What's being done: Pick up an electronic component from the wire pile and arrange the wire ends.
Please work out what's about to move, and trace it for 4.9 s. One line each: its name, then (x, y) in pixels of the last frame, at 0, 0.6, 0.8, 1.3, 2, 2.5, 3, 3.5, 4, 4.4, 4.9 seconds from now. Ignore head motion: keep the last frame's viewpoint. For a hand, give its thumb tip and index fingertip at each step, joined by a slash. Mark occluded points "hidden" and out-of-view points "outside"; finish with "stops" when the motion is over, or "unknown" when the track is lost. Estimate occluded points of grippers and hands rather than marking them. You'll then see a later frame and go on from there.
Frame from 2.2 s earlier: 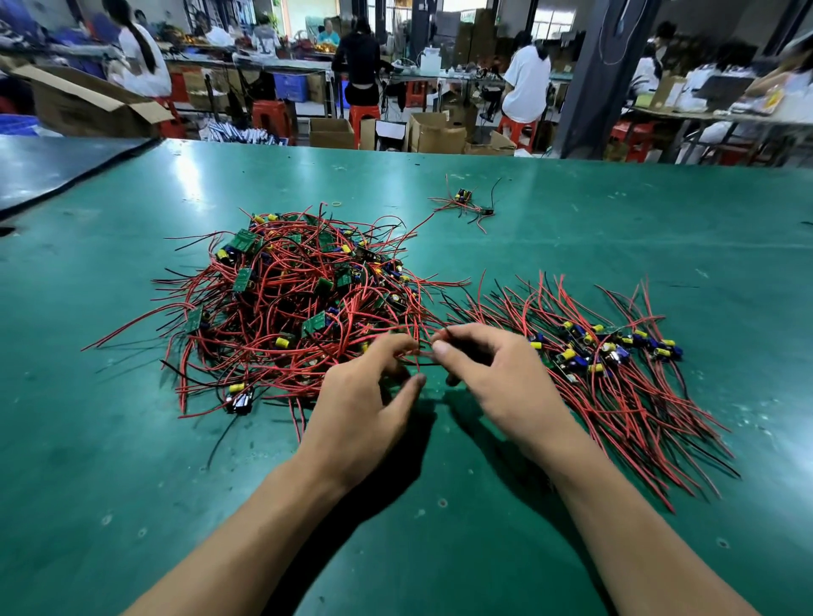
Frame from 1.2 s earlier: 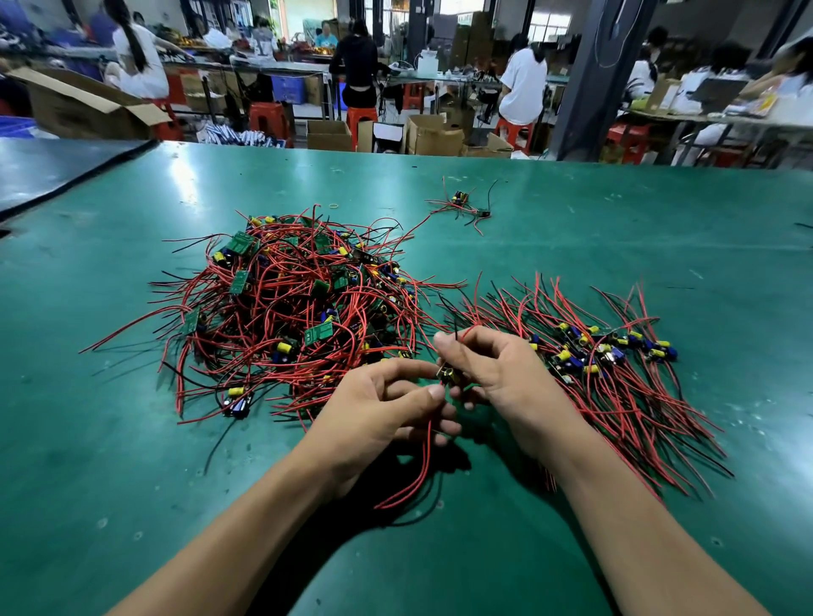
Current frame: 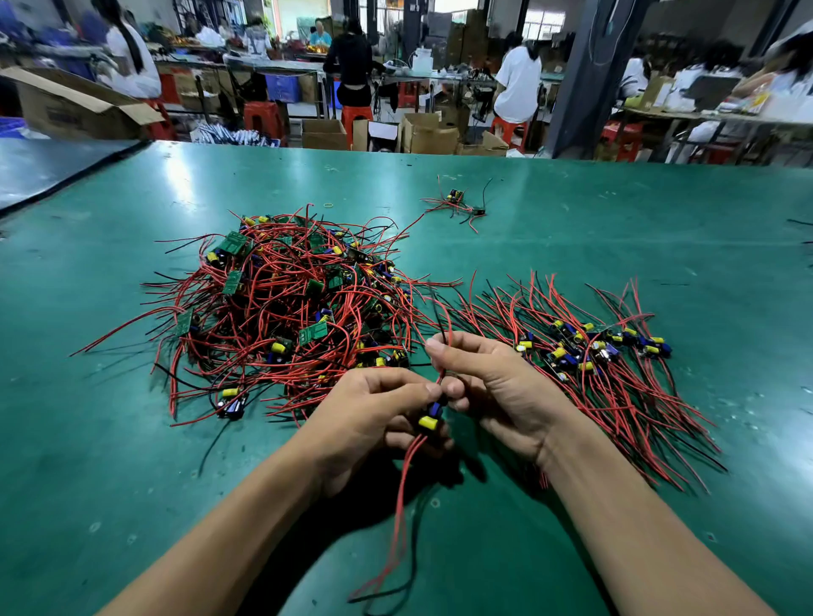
small circuit board with red and black wires: (431, 418) (426, 421) (414, 418) (414, 416) (413, 427) (413, 424) (409, 429) (404, 428) (411, 416) (380, 356) (391, 316)
left hand: (442, 393)/(448, 401) (438, 392)/(446, 400) (435, 391)/(444, 399) (437, 389)/(436, 406) (431, 391)/(436, 402) (435, 391)/(441, 402) (437, 395)/(438, 405) (435, 398)/(436, 407) (429, 379)/(434, 384) (376, 320)/(377, 318) (375, 321)/(376, 304)
right hand: (426, 349)/(430, 347) (421, 356)/(442, 356) (407, 362)/(385, 364) (442, 321)/(426, 346) (403, 354)/(390, 374) (446, 325)/(438, 358) (490, 301)/(455, 349) (477, 306)/(462, 338) (490, 292)/(446, 333) (380, 424)/(397, 411) (423, 324)/(416, 346)

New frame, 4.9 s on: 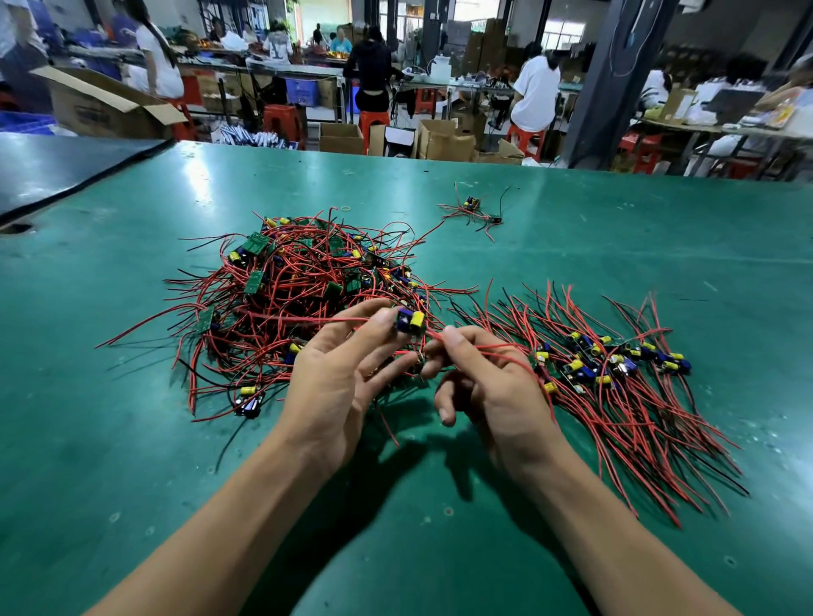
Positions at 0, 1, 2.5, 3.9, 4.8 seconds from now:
small circuit board with red and black wires: (410, 321) (452, 434) (427, 434) (423, 446) (419, 443)
left hand: (395, 325)/(395, 308) (452, 412)/(463, 416) (443, 398)/(455, 411) (448, 400)/(451, 416) (452, 409)/(453, 425)
right hand: (443, 330)/(434, 352) (450, 337)/(433, 363) (431, 351)/(413, 377) (437, 351)/(418, 392) (477, 332)/(470, 334)

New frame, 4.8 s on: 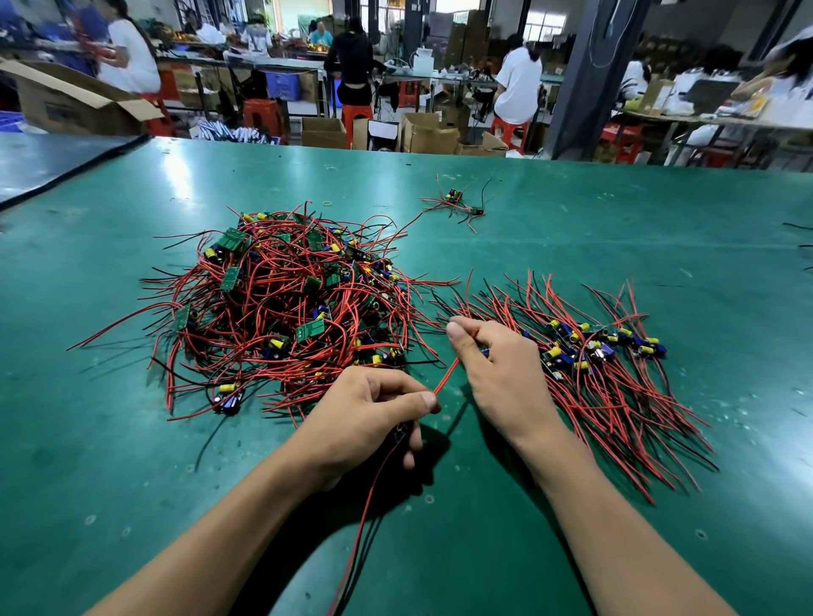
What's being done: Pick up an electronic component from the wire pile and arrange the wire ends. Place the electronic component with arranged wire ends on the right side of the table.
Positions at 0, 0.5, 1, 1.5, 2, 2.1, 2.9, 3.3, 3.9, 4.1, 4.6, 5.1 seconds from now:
small circuit board with red and black wires: (401, 432) (399, 437) (401, 431) (395, 432) (389, 411) (389, 409) (494, 349) (483, 354) (464, 362) stops
small circuit board with red and black wires: hidden hidden hidden hidden hidden hidden (389, 365) (392, 367) (479, 294) (487, 289) (471, 309) (459, 311)
small circuit board with red and black wires: hidden hidden hidden hidden hidden hidden hidden hidden (461, 307) (470, 306) (448, 328) (455, 344)
left hand: (433, 398)/(434, 414) (431, 387)/(436, 402) (433, 395)/(432, 408) (435, 399)/(437, 411) (403, 337)/(424, 366) (388, 324)/(422, 355) (401, 364)/(387, 325) (407, 366)/(409, 349) (407, 358)/(404, 345) (411, 364)/(417, 355) (404, 366)/(411, 366) (391, 348)/(388, 354)
right hand: (457, 322)/(451, 325) (420, 332)/(403, 362) (454, 316)/(435, 350) (480, 301)/(492, 352) (468, 294)/(429, 336) (459, 298)/(429, 338) (465, 349)/(470, 335) (419, 380)/(412, 339) (478, 305)/(471, 295) (493, 296)/(468, 295) (473, 311)/(462, 306) (453, 319)/(451, 313)

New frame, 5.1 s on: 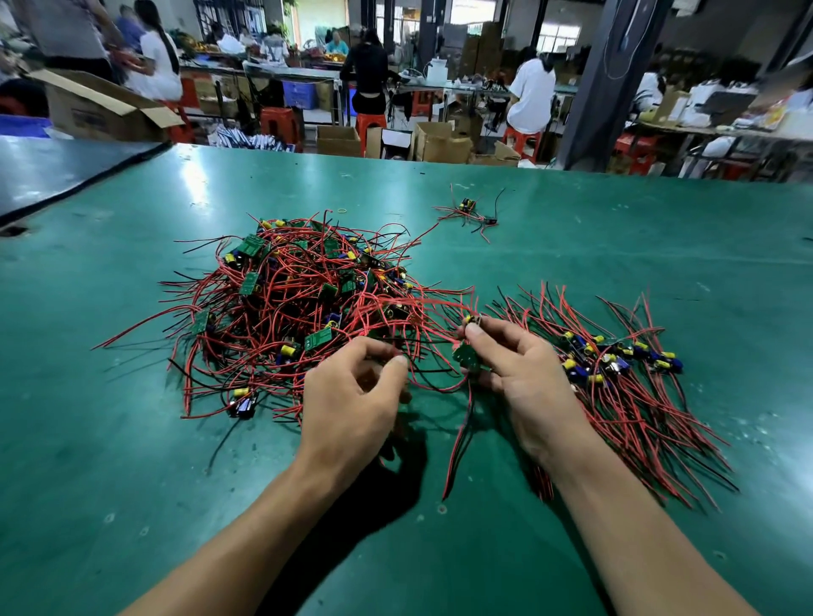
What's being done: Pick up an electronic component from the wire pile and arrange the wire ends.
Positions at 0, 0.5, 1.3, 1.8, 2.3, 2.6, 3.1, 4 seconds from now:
small circuit board with red and black wires: (471, 323) (555, 298) (484, 343) (431, 376) (397, 360) (389, 360) (412, 401) (427, 418)
small circuit board with red and black wires: (466, 356) (430, 327) hidden hidden (446, 433) stops
left hand: (403, 358)/(400, 364) (348, 328)/(339, 327) (433, 366)/(425, 382) (446, 379)/(431, 382) (406, 349)/(404, 349) (398, 343)/(396, 342) (431, 377)/(425, 383) (437, 393)/(445, 405)
right hand: (465, 330)/(463, 324) (550, 299)/(536, 291) (431, 358)/(417, 362) (447, 328)/(442, 355) (429, 374)/(432, 369) (401, 449)/(368, 430) (423, 357)/(428, 387) (432, 342)/(411, 388)

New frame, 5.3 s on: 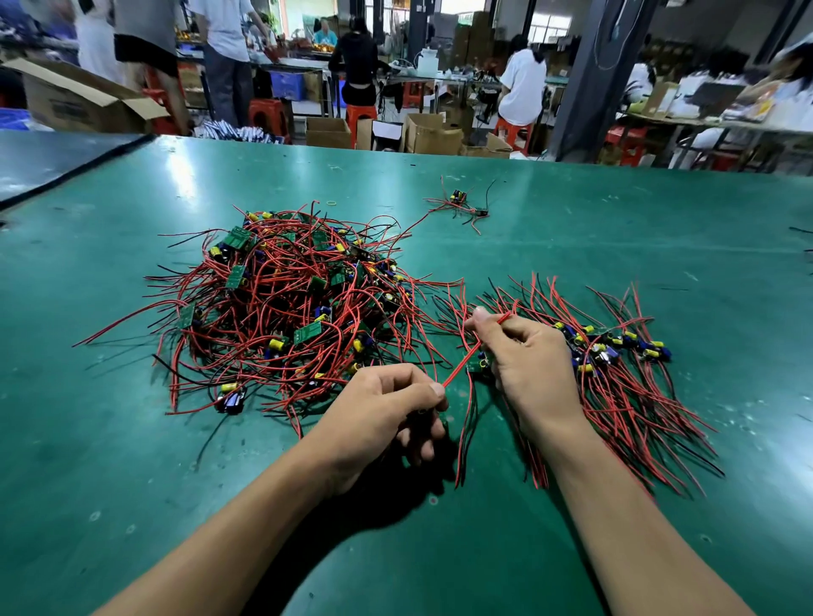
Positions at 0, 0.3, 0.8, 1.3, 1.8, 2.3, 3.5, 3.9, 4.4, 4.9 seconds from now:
small circuit board with red and black wires: (418, 420) (406, 412) (370, 342) (428, 321) (431, 401) (408, 408) (409, 396) (408, 396) (418, 418) (422, 415)
left hand: (440, 389)/(436, 405) (429, 386)/(430, 400) (363, 299)/(366, 323) (427, 372)/(427, 349) (445, 387)/(426, 381) (420, 379)/(429, 392) (418, 376)/(433, 380) (416, 374)/(423, 379) (431, 392)/(441, 403) (440, 394)/(443, 398)
right hand: (482, 302)/(466, 328) (492, 295)/(464, 333) (374, 381)/(394, 376) (446, 313)/(450, 347) (413, 341)/(443, 370) (395, 354)/(390, 383) (423, 340)/(409, 359) (413, 347)/(425, 367) (407, 359)/(393, 376) (467, 315)/(452, 345)

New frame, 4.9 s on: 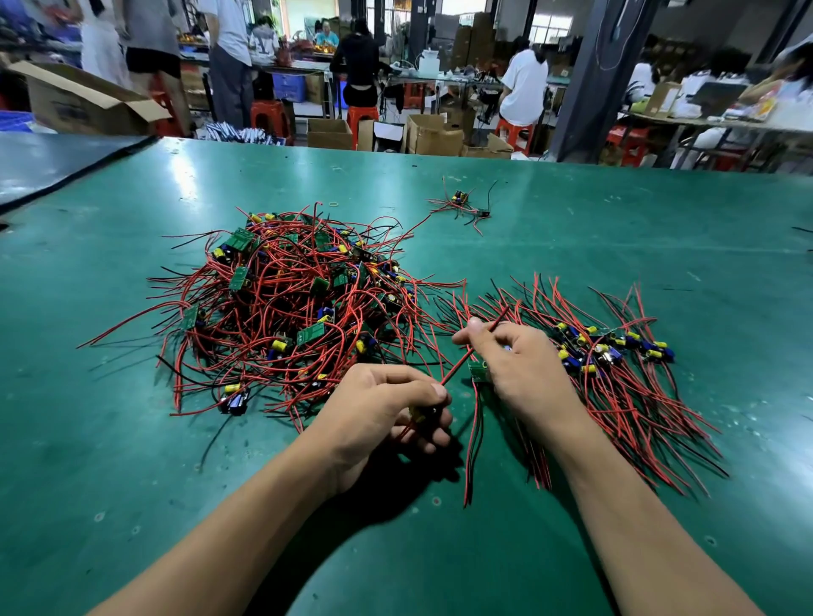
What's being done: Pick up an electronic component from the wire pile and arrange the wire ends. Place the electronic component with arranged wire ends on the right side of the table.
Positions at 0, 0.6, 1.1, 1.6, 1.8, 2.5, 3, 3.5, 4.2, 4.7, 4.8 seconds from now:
small circuit board with red and black wires: (426, 417) (405, 418) (408, 410) (402, 405) (400, 404) (400, 377) (529, 331) (503, 349) hidden hidden hidden
small circuit board with red and black wires: (470, 431) (470, 431) (470, 431) (470, 431) (470, 431) hidden hidden (430, 393) (430, 364) (432, 380) (432, 388)
left hand: (444, 396)/(448, 400) (432, 382)/(440, 393) (438, 384)/(441, 395) (427, 372)/(432, 381) (435, 376)/(437, 385) (394, 318)/(433, 332) (462, 419)/(458, 401) (455, 398)/(447, 374) (412, 362)/(445, 362) (432, 387)/(448, 379) (432, 382)/(449, 379)
right hand: (470, 317)/(455, 347) (416, 338)/(393, 380) (492, 301)/(466, 335) (442, 315)/(412, 346) (461, 308)/(436, 337) (396, 360)/(417, 341) (520, 288)/(483, 317) (457, 343)/(470, 334) (434, 328)/(414, 350) (424, 331)/(409, 354) (422, 338)/(402, 348)

